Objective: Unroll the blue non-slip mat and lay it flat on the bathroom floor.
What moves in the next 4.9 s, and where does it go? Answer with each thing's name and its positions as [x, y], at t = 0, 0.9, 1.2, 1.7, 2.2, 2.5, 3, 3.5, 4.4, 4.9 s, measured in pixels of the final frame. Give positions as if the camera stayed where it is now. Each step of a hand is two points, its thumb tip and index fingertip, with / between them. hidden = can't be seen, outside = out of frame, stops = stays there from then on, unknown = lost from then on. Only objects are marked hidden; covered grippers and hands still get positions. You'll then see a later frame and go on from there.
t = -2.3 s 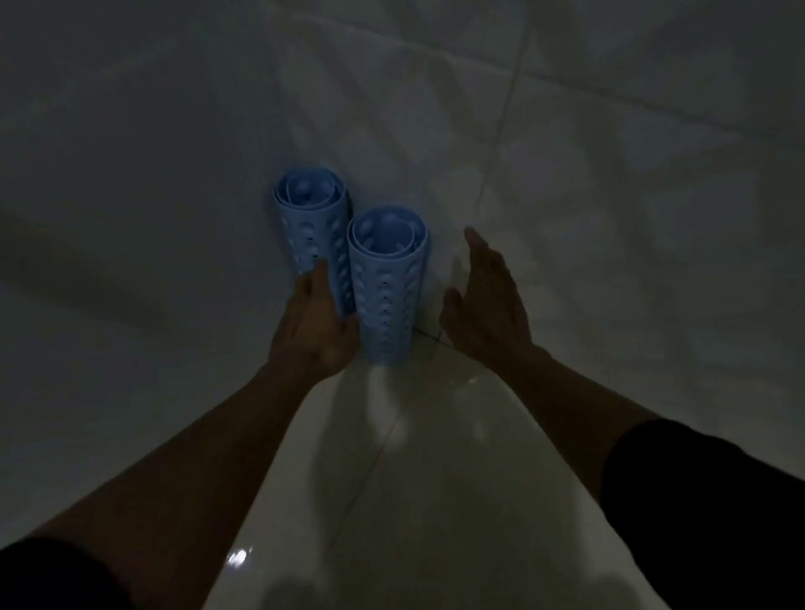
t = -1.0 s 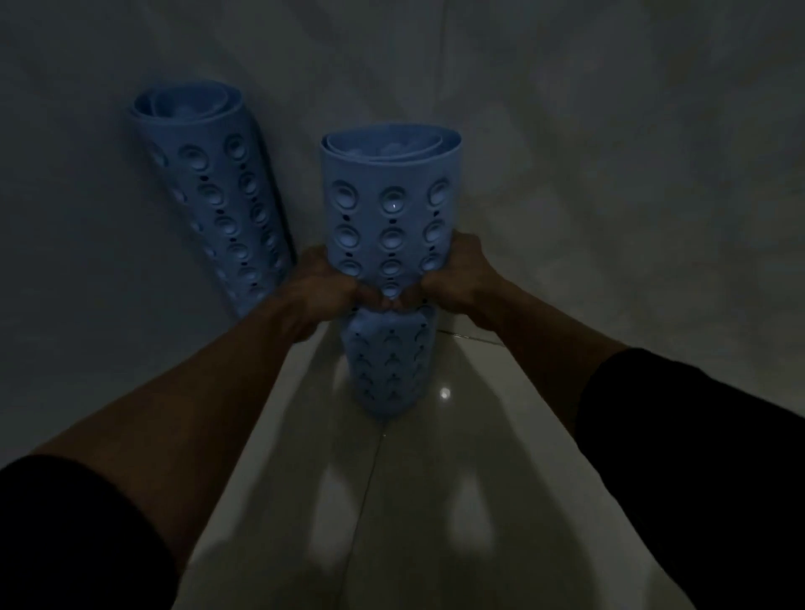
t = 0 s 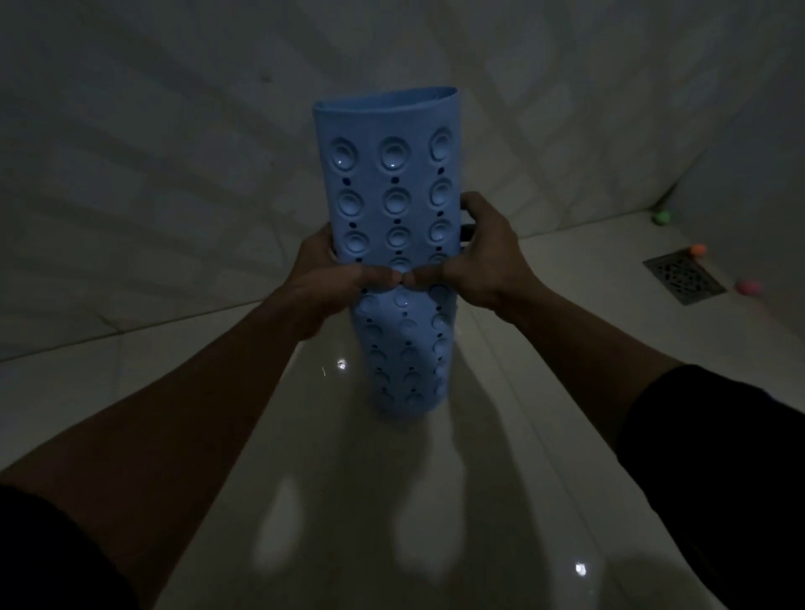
blue non-slip mat: [395, 258] [597, 325] [575, 345] [558, 359] [551, 368] [525, 380] [506, 395] [482, 397] [469, 407] [456, 397]
left hand: [396, 281]/[386, 235] [578, 282]/[558, 298] [557, 312]/[518, 321] [548, 332]/[509, 335] [547, 339]/[493, 348] [499, 375]/[474, 383] [450, 397]/[437, 411] [406, 423]/[397, 419] [343, 475]/[312, 473] [335, 504]/[276, 484]
right hand: [405, 277]/[441, 208] [599, 303]/[605, 288] [578, 317]/[574, 298] [562, 335]/[570, 311] [545, 348]/[548, 332] [523, 362]/[519, 332] [479, 388]/[479, 345] [394, 419]/[438, 368] [331, 436]/[351, 397] [302, 432]/[303, 400]

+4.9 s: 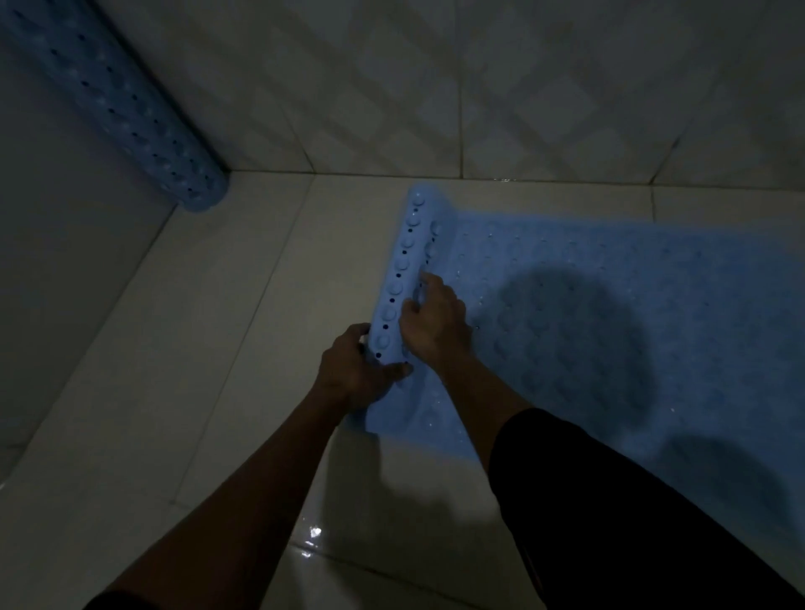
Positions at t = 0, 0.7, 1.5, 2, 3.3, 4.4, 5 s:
blue non-slip mat: [585, 333] [509, 335] [492, 330] [505, 324] stops
left hand: [413, 369]/[376, 331] [319, 339]/[328, 329] [299, 344]/[291, 305] [376, 254]/[373, 225] [380, 276]/[378, 248] [387, 363]/[380, 325] [589, 397]/[575, 343]
right hand: [411, 296]/[425, 273] [340, 300]/[346, 282] [377, 296]/[381, 278] [403, 261]/[420, 226] [400, 280]/[414, 245] [422, 367]/[430, 327] [666, 387]/[712, 356]

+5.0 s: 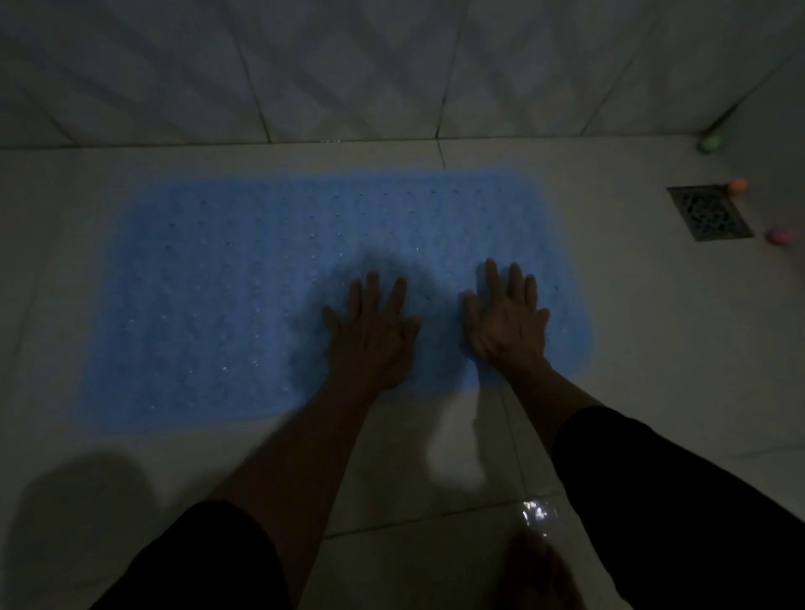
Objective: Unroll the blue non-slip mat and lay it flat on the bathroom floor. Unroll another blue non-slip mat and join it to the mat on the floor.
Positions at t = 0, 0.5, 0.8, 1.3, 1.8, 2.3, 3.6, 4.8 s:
left hand: [417, 317]/[399, 275] [447, 293]/[429, 252] [450, 292]/[432, 251] [435, 215]/[421, 179] [430, 218]/[418, 184] [420, 214]/[414, 186] [103, 142]/[75, 84] outside
right hand: [469, 293]/[494, 262] [472, 286]/[495, 253] [473, 278]/[491, 252] [451, 211]/[469, 177] [449, 212]/[462, 184] [446, 214]/[460, 191] [178, 149]/[197, 85] outside

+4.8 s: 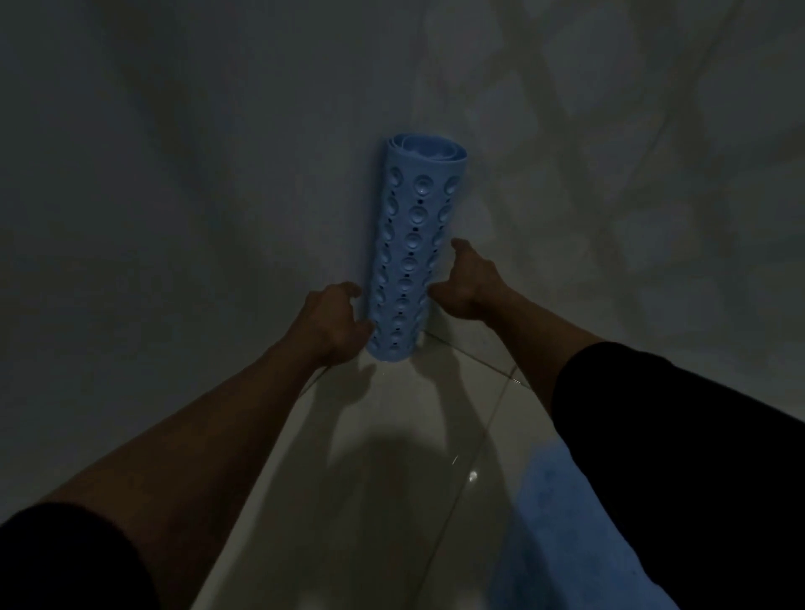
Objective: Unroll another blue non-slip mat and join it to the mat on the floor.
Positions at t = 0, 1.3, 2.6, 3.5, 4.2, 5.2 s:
blue non-slip mat: [411, 249] [488, 276] outside outside hidden hidden
left hand: [375, 320]/[354, 287] [507, 303]/[484, 264] outside unknown
right hand: [424, 279]/[457, 239] [481, 304]/[516, 261] outside outside unknown

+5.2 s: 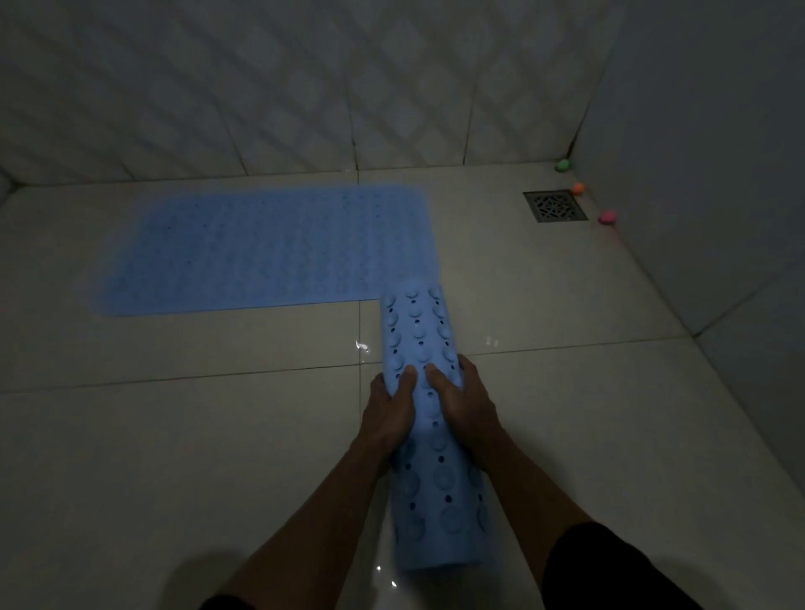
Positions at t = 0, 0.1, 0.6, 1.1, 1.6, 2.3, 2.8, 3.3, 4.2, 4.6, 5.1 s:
blue non-slip mat: [429, 413] [427, 411] [431, 392] [405, 392] [372, 398] [374, 399] [350, 400] [347, 405] [335, 407] [316, 399] [294, 404]
left hand: [419, 360]/[414, 364] [417, 356]/[415, 358] [412, 343]/[387, 356] [383, 357]/[364, 351] [354, 372]/[329, 363] [352, 373]/[334, 368] [288, 374]/[283, 380] [219, 388]/[235, 394] [171, 398]/[157, 395] [136, 402]/[129, 401] [97, 424]/[83, 394]
right hand: [422, 364]/[433, 353] [422, 361]/[434, 348] [422, 349]/[437, 339] [425, 362]/[430, 338] [368, 365]/[390, 336] [390, 359]/[404, 335] [314, 373]/[339, 346] [284, 374]/[307, 351] [202, 377]/[237, 347] [150, 375]/[184, 350] [109, 385]/[127, 355]

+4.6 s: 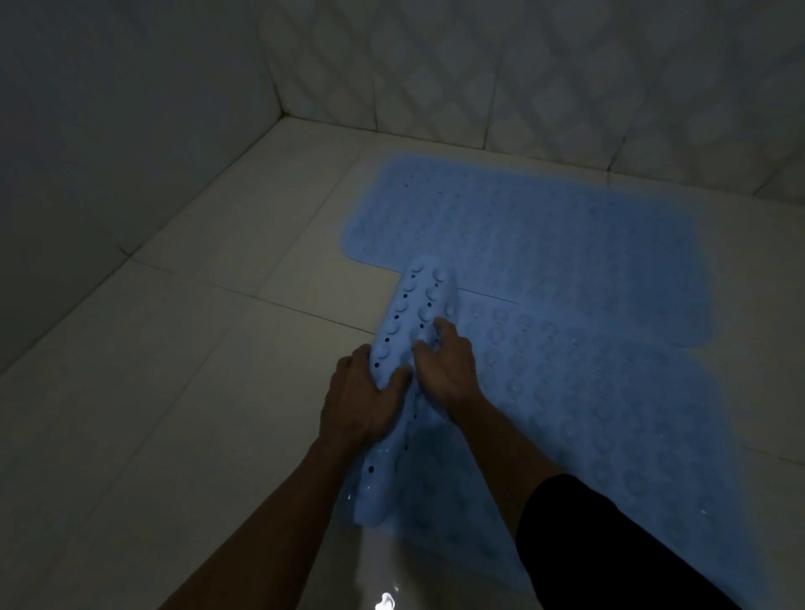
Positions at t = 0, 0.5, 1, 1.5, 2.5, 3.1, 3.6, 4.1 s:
blue non-slip mat: [541, 421] [509, 414] [490, 404] [470, 402] stops
left hand: [406, 366]/[386, 358] [352, 367]/[343, 333] [324, 355]/[310, 311] [339, 327]/[329, 303] [355, 307]/[356, 279] [356, 311]/[356, 286] [340, 336]/[314, 308] [331, 407]/[306, 371]
right hand: [413, 341]/[433, 322] [371, 335]/[380, 308] [371, 338]/[378, 303] [378, 322]/[388, 293] [376, 316]/[387, 284] [377, 318]/[388, 288] [376, 324]/[388, 295] [355, 438]/[373, 388]

